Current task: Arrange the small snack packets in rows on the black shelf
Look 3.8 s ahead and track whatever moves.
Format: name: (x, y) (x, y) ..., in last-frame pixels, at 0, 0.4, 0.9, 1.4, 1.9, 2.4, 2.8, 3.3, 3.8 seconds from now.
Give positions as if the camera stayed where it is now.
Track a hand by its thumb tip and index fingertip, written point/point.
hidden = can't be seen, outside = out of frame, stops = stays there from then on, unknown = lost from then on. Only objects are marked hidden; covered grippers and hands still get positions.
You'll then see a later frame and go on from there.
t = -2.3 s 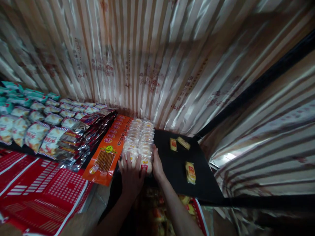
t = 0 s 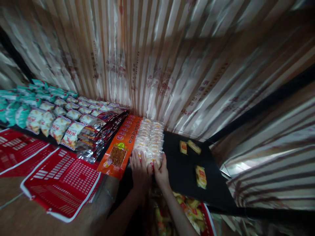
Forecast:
small yellow snack packet: (183, 147) (183, 147) (183, 147) (183, 147) (183, 147) (183, 147) (184, 147) (181, 167) (180, 164)
left hand: (149, 164)/(143, 152) (146, 162)/(141, 150) (150, 161)/(145, 149) (151, 162)/(145, 149) (151, 162)/(146, 149) (151, 163)/(147, 150) (146, 168)/(145, 158) (170, 183)/(173, 176) (180, 168)/(178, 162)
right hand: (155, 161)/(164, 154) (153, 160)/(162, 153) (161, 153)/(163, 150) (167, 144)/(164, 140) (169, 136)/(163, 132) (170, 136)/(165, 133) (184, 151)/(183, 148) (183, 175)/(181, 171) (189, 172)/(187, 168)

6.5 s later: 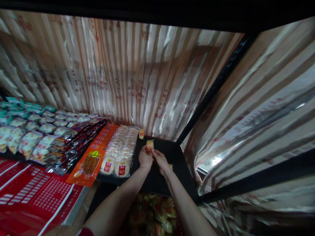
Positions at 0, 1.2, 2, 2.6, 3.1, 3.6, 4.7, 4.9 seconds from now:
small yellow snack packet: (150, 146) (141, 135) stops
small yellow snack packet: (171, 167) (171, 167) (171, 167) (168, 171) (162, 172) (158, 173) (140, 140) (140, 140)
left hand: (149, 151)/(147, 146) (147, 142)/(146, 138) (147, 147)/(147, 144) (166, 175)/(165, 173) (154, 173)/(157, 174) (156, 176)/(157, 173) unknown
right hand: (151, 150)/(150, 151) (142, 141)/(143, 137) (146, 149)/(146, 144) (171, 175)/(170, 171) (169, 175)/(167, 164) (162, 175)/(162, 173) (142, 144)/(141, 143) (142, 144)/(142, 142)

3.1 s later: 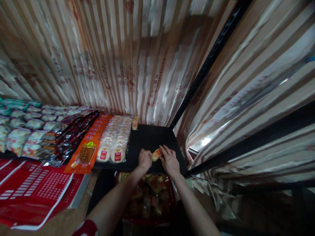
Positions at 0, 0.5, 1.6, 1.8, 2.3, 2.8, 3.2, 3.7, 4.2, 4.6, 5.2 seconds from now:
small yellow snack packet: (157, 155) (152, 156) (135, 128) stops
small yellow snack packet: hidden hidden hidden hidden hidden hidden hidden hidden (140, 177) (141, 154) (137, 135)
right hand: (163, 156)/(160, 147) (156, 157)/(156, 156) (136, 131)/(136, 130) (137, 132)/(136, 130) (136, 134)/(135, 131) (141, 142)/(140, 137) (143, 175)/(139, 173) (141, 193)/(138, 188) (145, 178)/(149, 169) (144, 155)/(145, 152) (139, 138)/(140, 135)

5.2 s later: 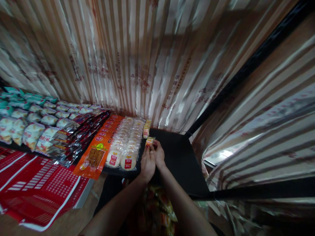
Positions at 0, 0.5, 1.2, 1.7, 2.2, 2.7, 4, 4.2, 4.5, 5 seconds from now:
small yellow snack packet: (150, 142) (146, 136) stops
small yellow snack packet: hidden hidden hidden hidden hidden (168, 210) (152, 155) (148, 146) (145, 141) (145, 141)
left hand: (151, 152)/(149, 146) (150, 143)/(148, 138) (148, 144)/(148, 139) (159, 175)/(163, 174) (160, 212)/(162, 208) (164, 208)/(167, 202) (147, 165)/(148, 159) (149, 160)/(148, 153) (147, 152)/(146, 146) (147, 152)/(147, 145)
right hand: (151, 145)/(152, 141) (148, 137)/(149, 134) (148, 141)/(149, 134) (162, 174)/(159, 166) (169, 204)/(169, 198) (174, 209)/(168, 205) (154, 159)/(155, 157) (150, 151)/(150, 149) (148, 144)/(148, 143) (147, 144)/(147, 142)

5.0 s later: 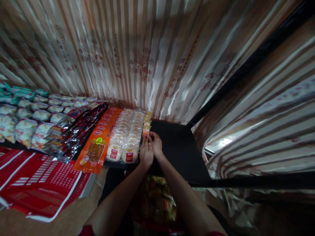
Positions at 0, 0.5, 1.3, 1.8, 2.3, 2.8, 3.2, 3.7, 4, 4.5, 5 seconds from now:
small yellow snack packet: hidden hidden hidden (155, 194) (156, 187) (151, 154) (147, 137) (146, 136) (145, 136) stops
left hand: (149, 144)/(148, 137) (150, 154)/(153, 150) unknown
right hand: (148, 136)/(148, 134) (155, 148)/(154, 144) (164, 208)/(159, 205) (162, 200)/(158, 190) (162, 196)/(156, 180) (155, 162)/(154, 155) (149, 145)/(148, 140) (148, 143)/(148, 139) (148, 143)/(148, 139) (159, 167)/(156, 161) (150, 206)/(147, 198)

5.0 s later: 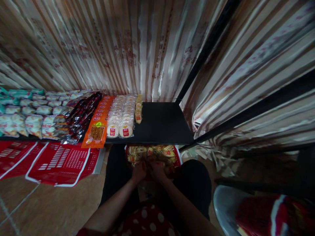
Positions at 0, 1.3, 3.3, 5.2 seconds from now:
small yellow snack packet: hidden (157, 131) (146, 99) (146, 99)
left hand: (145, 166)/(146, 165) (154, 138)/(154, 135) (155, 110)/(156, 109) (156, 156)/(159, 152)
right hand: (149, 166)/(146, 163) (158, 135)/(160, 132) (156, 109)/(155, 106) (168, 159)/(168, 156)

